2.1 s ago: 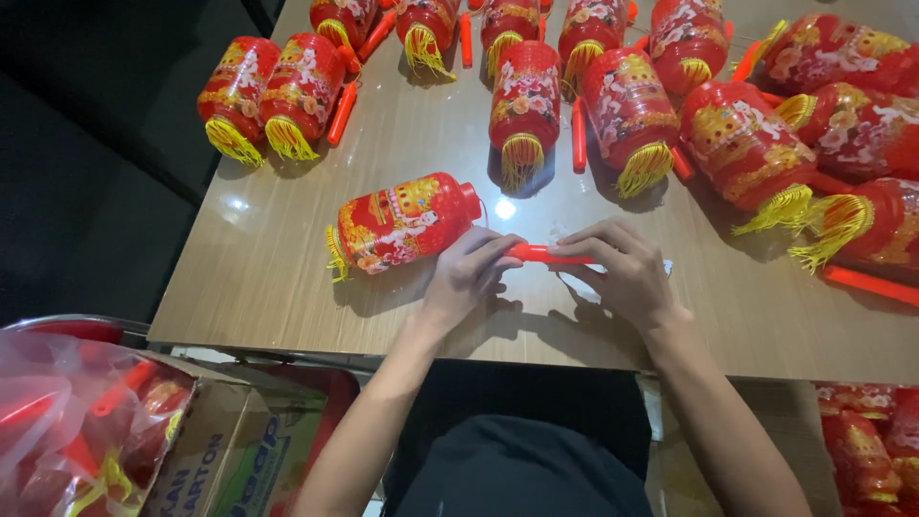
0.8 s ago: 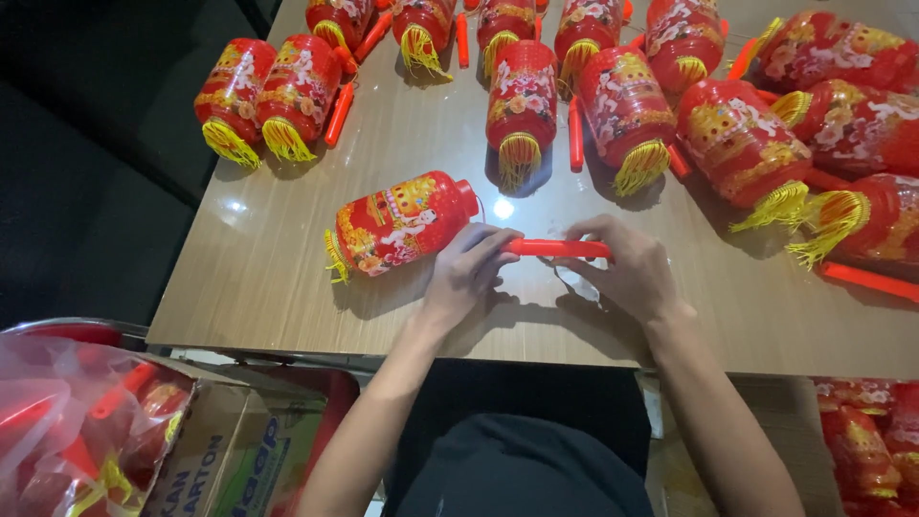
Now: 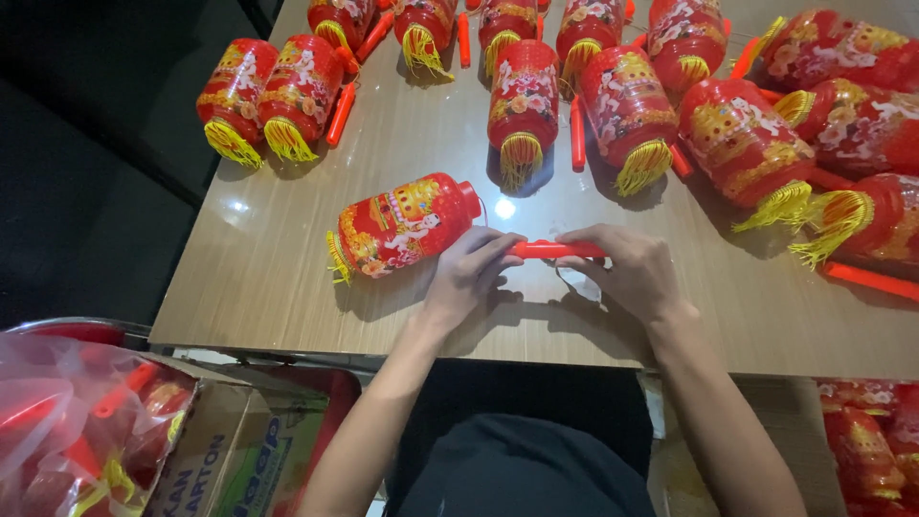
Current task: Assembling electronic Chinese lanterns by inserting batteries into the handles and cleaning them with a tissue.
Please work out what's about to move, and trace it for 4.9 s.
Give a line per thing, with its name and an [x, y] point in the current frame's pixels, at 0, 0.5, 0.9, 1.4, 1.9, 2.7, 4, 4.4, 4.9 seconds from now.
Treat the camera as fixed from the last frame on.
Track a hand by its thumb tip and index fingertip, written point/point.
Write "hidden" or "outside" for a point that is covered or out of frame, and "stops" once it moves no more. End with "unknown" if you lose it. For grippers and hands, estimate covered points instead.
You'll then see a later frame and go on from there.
red lantern with yellow tassel: [404, 224] [404, 224] [398, 209] [375, 96] [382, 73] [389, 62] stops
red plastic lantern handle: [557, 250] [557, 251] [548, 198] [420, 82] [426, 67] [463, 97] stops
red lantern with yellow tassel: [300, 89] [300, 89] [300, 89] [300, 89] [300, 89] [296, 76] [308, 89] [289, 138] [394, 216]
red plastic lantern handle: [340, 115] [340, 115] [340, 115] [340, 115] [340, 115] [340, 115] [352, 113] [347, 166] [454, 233]
left hand: [516, 263]/[519, 243] [517, 251]/[509, 227] [413, 245]/[373, 174] [394, 83]/[378, 93] [401, 50]/[374, 69] [306, 60]/[272, 35] [318, 102]/[283, 67] [288, 143]/[248, 116] [381, 236]/[338, 190]
right hand: [560, 259]/[563, 238] [568, 246]/[563, 254] [578, 203]/[560, 217] [423, 119]/[434, 94] [436, 102]/[443, 93] [366, 83]/[357, 90] [341, 172]/[352, 144] [362, 186]/[363, 174] [447, 252]/[453, 223]

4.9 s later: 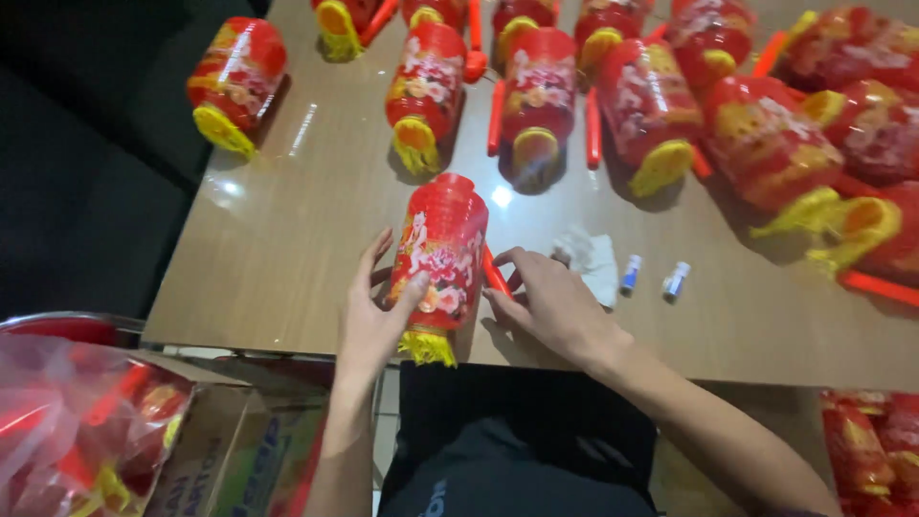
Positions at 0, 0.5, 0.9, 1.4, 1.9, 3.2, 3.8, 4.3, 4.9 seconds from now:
red lantern with yellow tassel: [438, 256] [501, 294] [530, 297] [546, 302] [525, 278] [549, 301] [540, 295] [512, 285] [527, 287]
red plastic lantern handle: [495, 276] [572, 274] [572, 274] hidden hidden hidden hidden hidden hidden
crumpled white tissue: [589, 263] [619, 292] [595, 251] [528, 293] [510, 349] [540, 308] [520, 325] [534, 338] [559, 334]
left hand: [431, 278]/[390, 229] [518, 311]/[456, 252] [513, 297]/[491, 246] [502, 299]/[507, 244] [472, 296]/[475, 247] [506, 320]/[498, 265] [498, 302]/[492, 248] [462, 309]/[461, 254] [464, 305]/[522, 275]
right hand: [489, 295]/[494, 266] [603, 296]/[594, 270] [603, 239]/[607, 213] [518, 359]/[505, 285] [488, 432]/[489, 336] [510, 397]/[527, 287] [500, 430]/[525, 314] [510, 431]/[550, 321] [545, 410]/[578, 311]

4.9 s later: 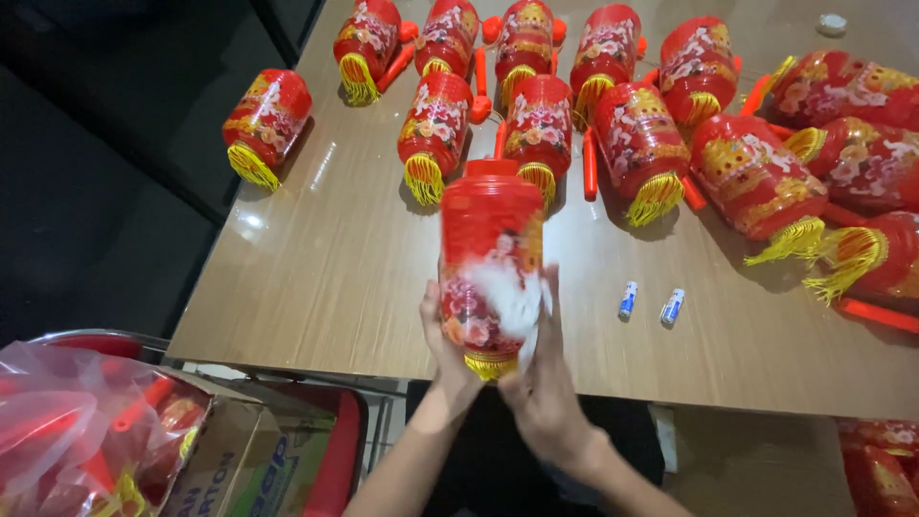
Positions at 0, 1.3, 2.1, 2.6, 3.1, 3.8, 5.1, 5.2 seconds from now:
red lantern with yellow tassel: [491, 261] [533, 313] [515, 287] [556, 325] [535, 318] [576, 344] [546, 335] [544, 334]
crumpled white tissue: [510, 297] [576, 308] [574, 305] [620, 270] [601, 311] [653, 255] [607, 270] [603, 255]
left hand: [430, 283]/[489, 252] [513, 355]/[521, 292] [486, 300]/[486, 259] [523, 337]/[545, 281] [496, 336]/[517, 289] [556, 387]/[538, 294] [506, 365]/[531, 289] [503, 362]/[523, 291]
right hand: [504, 375]/[537, 280] [570, 301]/[559, 223] [564, 297]/[570, 245] [592, 283]/[585, 224] [589, 313]/[585, 268] [686, 250]/[660, 235] [579, 341]/[601, 252] [580, 335]/[586, 258]

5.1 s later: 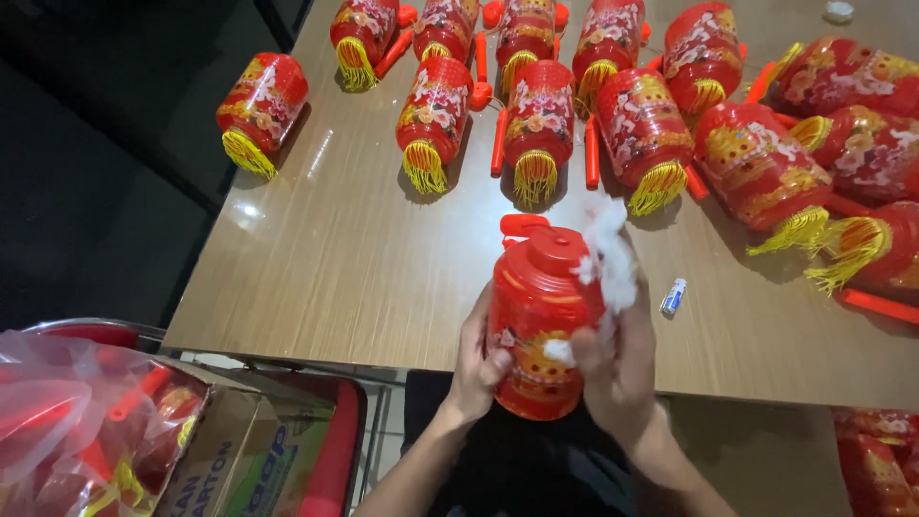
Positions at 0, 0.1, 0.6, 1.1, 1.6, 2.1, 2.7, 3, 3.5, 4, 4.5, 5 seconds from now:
red lantern with yellow tassel: [546, 325] [544, 324] [510, 284] [492, 288] [481, 278] [516, 308] [560, 378] [553, 384] [543, 384] [496, 345] [405, 298] [422, 323]
red plastic lantern handle: hidden hidden hidden hidden hidden hidden hidden hidden hidden hidden [514, 261] [489, 262]
crumpled white tissue: [609, 258] [605, 243] [575, 324] [564, 295] [542, 366] [588, 314] [536, 283] [568, 241] [560, 259] [539, 288] [523, 313] [508, 322]
left hand: [506, 354]/[531, 278] [502, 351]/[523, 280] [451, 288]/[446, 234] [450, 294]/[474, 273] [449, 302]/[449, 269] [499, 352]/[489, 281] [500, 388]/[536, 324] [485, 390]/[536, 304] [479, 378]/[528, 330] [444, 345]/[476, 337] [420, 334]/[455, 322] [393, 374]/[427, 360]
right hand: [580, 330]/[603, 241] [581, 325]/[587, 247] [565, 383]/[583, 294] [543, 331]/[524, 293] [546, 378]/[522, 334] [575, 325]/[564, 248] [574, 228]/[542, 282] [603, 201]/[568, 245] [554, 261]/[528, 234] [526, 254]/[499, 233] [474, 316]/[488, 260] [487, 263]/[484, 301]

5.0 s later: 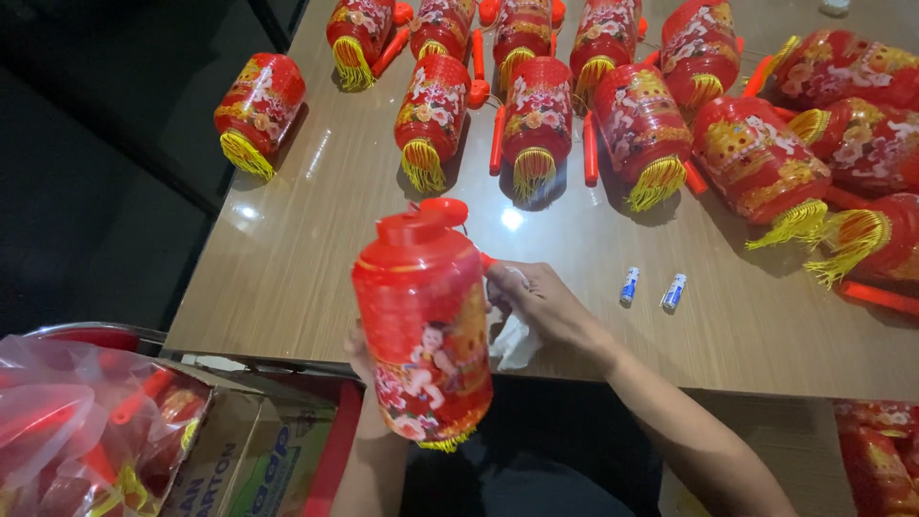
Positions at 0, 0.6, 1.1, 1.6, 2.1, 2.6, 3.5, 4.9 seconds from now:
red lantern with yellow tassel: [424, 327] [420, 321] [362, 284] [389, 291] [429, 267] [395, 274] [377, 241] [377, 241]
red plastic lantern handle: [490, 267] [494, 277] [499, 262] [532, 229] [514, 232] [495, 234] [567, 259] [559, 258]
crumpled white tissue: [510, 327] [523, 349] [558, 342] [577, 308] [576, 269] [575, 228] stops
left hand: [395, 379]/[429, 365] [378, 371]/[414, 355] [373, 362]/[413, 343] [366, 280]/[417, 257] [359, 239]/[416, 216] [354, 302]/[378, 198] [556, 268]/[541, 249] [541, 269]/[522, 260]
right hand: [488, 268]/[486, 307] [494, 265]/[481, 305] [519, 275]/[521, 308] [561, 245]/[547, 244] [532, 240]/[543, 177] [497, 257]/[487, 250] [583, 260]/[567, 259] [572, 261]/[568, 250]

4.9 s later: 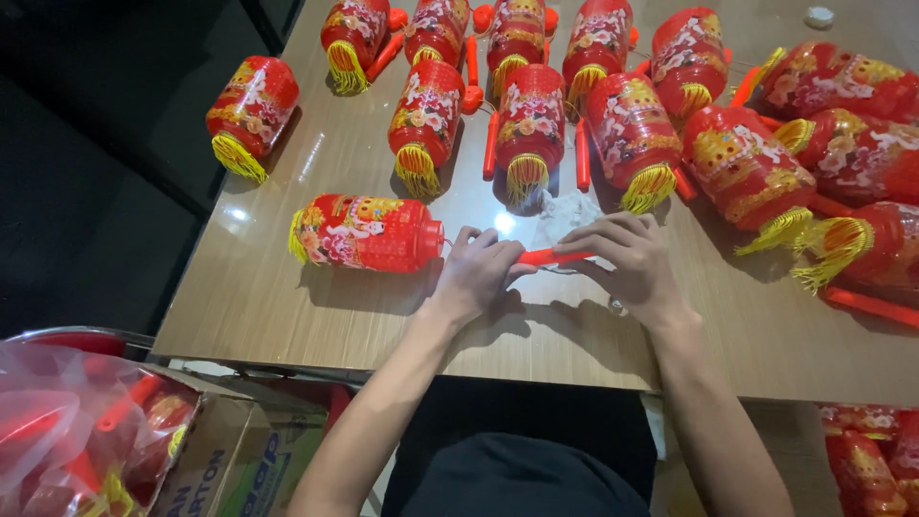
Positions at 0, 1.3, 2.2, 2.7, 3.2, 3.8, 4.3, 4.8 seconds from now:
red plastic lantern handle: [553, 257] [550, 261] [536, 258] [534, 259] [540, 264] [532, 259] [537, 266] [627, 250]
blue and white AA battery: [616, 303] hidden [602, 231] hidden hidden hidden hidden hidden
blue and white AA battery: [669, 290] [669, 290] hidden hidden [607, 262] [565, 241] [560, 256] [644, 215]
left hand: [536, 268]/[516, 259] [547, 280]/[537, 250] [534, 271]/[531, 248] [535, 276]/[526, 253] [538, 280]/[529, 257] [537, 275]/[528, 251] [537, 281]/[530, 252] [518, 294]/[526, 278]
right hand: [566, 260]/[562, 249] [554, 283]/[561, 263] [605, 235]/[626, 210] [586, 255]/[599, 228] [603, 266]/[617, 235] [561, 254]/[585, 233] [543, 278]/[544, 239] [658, 226]/[624, 213]

